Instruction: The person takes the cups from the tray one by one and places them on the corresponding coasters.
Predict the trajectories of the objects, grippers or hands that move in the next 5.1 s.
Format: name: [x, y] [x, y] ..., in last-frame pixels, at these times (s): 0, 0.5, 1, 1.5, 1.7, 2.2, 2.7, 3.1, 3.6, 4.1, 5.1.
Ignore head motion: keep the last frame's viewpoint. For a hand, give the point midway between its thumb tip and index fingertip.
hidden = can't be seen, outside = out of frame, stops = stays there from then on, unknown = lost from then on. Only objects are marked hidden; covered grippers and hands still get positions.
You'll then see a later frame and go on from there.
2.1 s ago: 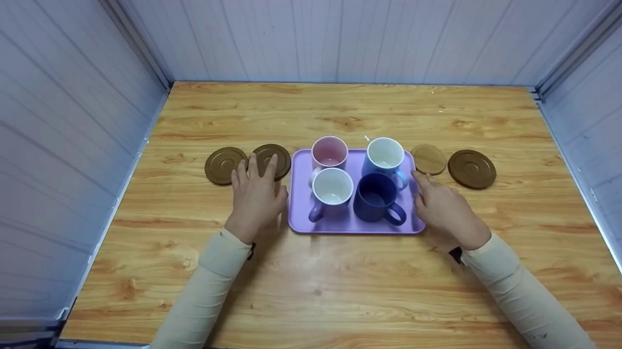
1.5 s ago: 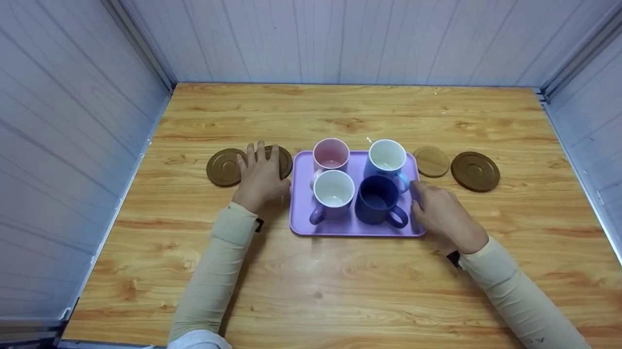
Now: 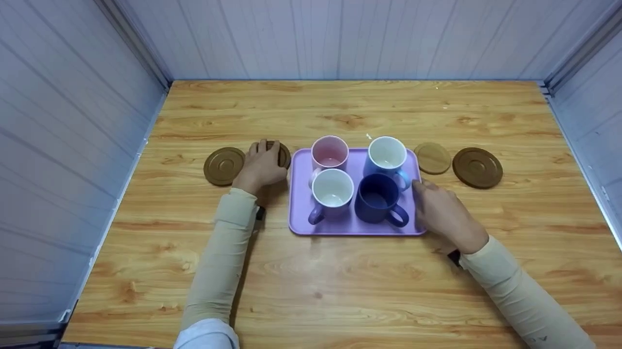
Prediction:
dark brown round coaster: [270, 157] [272, 147] [278, 137] [283, 131] [287, 128] [297, 126] [307, 124] [313, 125] stops
left hand: [277, 151] [278, 141] [285, 133] [291, 126] [294, 124] [304, 122] [315, 121] [322, 123] [327, 123] [311, 107] [290, 133]

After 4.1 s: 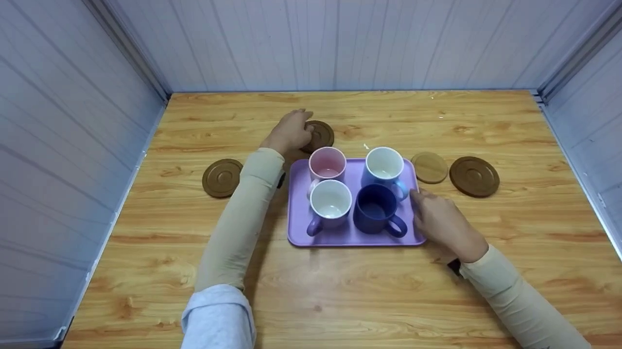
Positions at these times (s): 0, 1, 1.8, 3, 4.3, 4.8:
left hand: [309, 119] [288, 145] [291, 184] [291, 189] stops
right hand: [410, 200] [408, 198] [409, 199] [409, 198] [433, 154] [420, 158]

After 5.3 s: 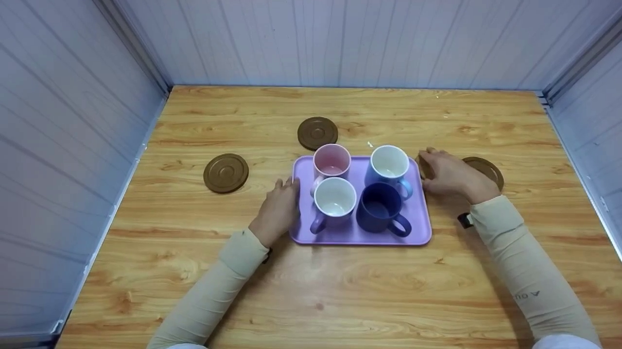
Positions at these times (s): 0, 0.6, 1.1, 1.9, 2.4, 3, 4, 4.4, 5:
small light wooden coaster: [435, 167] [435, 166] [432, 158] [421, 141] [402, 134] [389, 136] stops
right hand: [418, 164] [418, 164] [420, 153] [407, 136] [386, 130] [374, 134] [373, 134] [386, 124] [408, 119]

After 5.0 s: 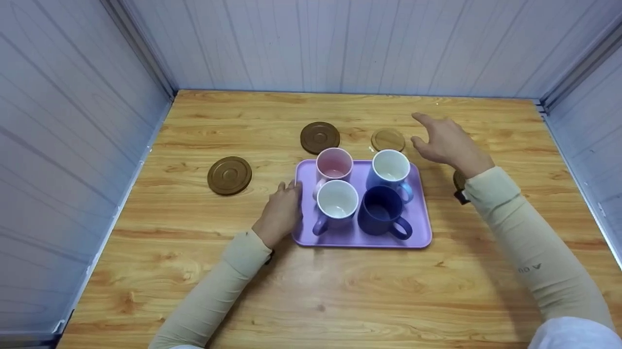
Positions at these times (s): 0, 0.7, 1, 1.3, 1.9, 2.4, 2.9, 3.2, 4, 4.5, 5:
right hand: [409, 125] [419, 172] [415, 187] [413, 193] stops

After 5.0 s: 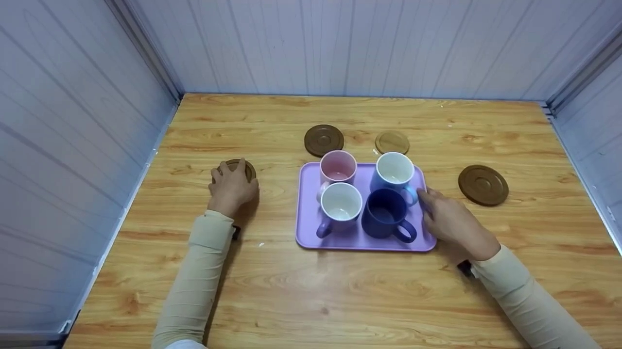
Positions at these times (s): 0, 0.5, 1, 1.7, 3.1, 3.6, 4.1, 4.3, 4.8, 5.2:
dark brown round coaster: [235, 178] [235, 178] [242, 172] [253, 154] [255, 142] stops
left hand: [245, 166] [246, 166] [253, 161] [265, 144] [265, 126] [271, 119] [284, 146] [290, 160] [303, 185] [304, 194]

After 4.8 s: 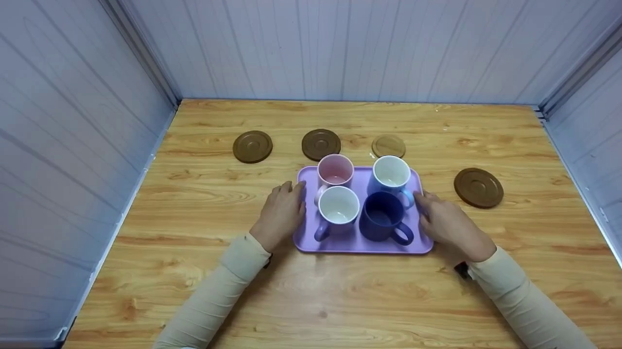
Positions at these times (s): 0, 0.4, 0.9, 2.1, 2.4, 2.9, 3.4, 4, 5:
dark brown round coaster: [478, 188] [478, 188] [478, 188] [478, 188] [478, 188] [478, 188] [477, 186] [477, 185] [458, 159]
right hand: [415, 200] [414, 200] [414, 200] [415, 199] [437, 183] [459, 172] [454, 175] [451, 174] [435, 149]

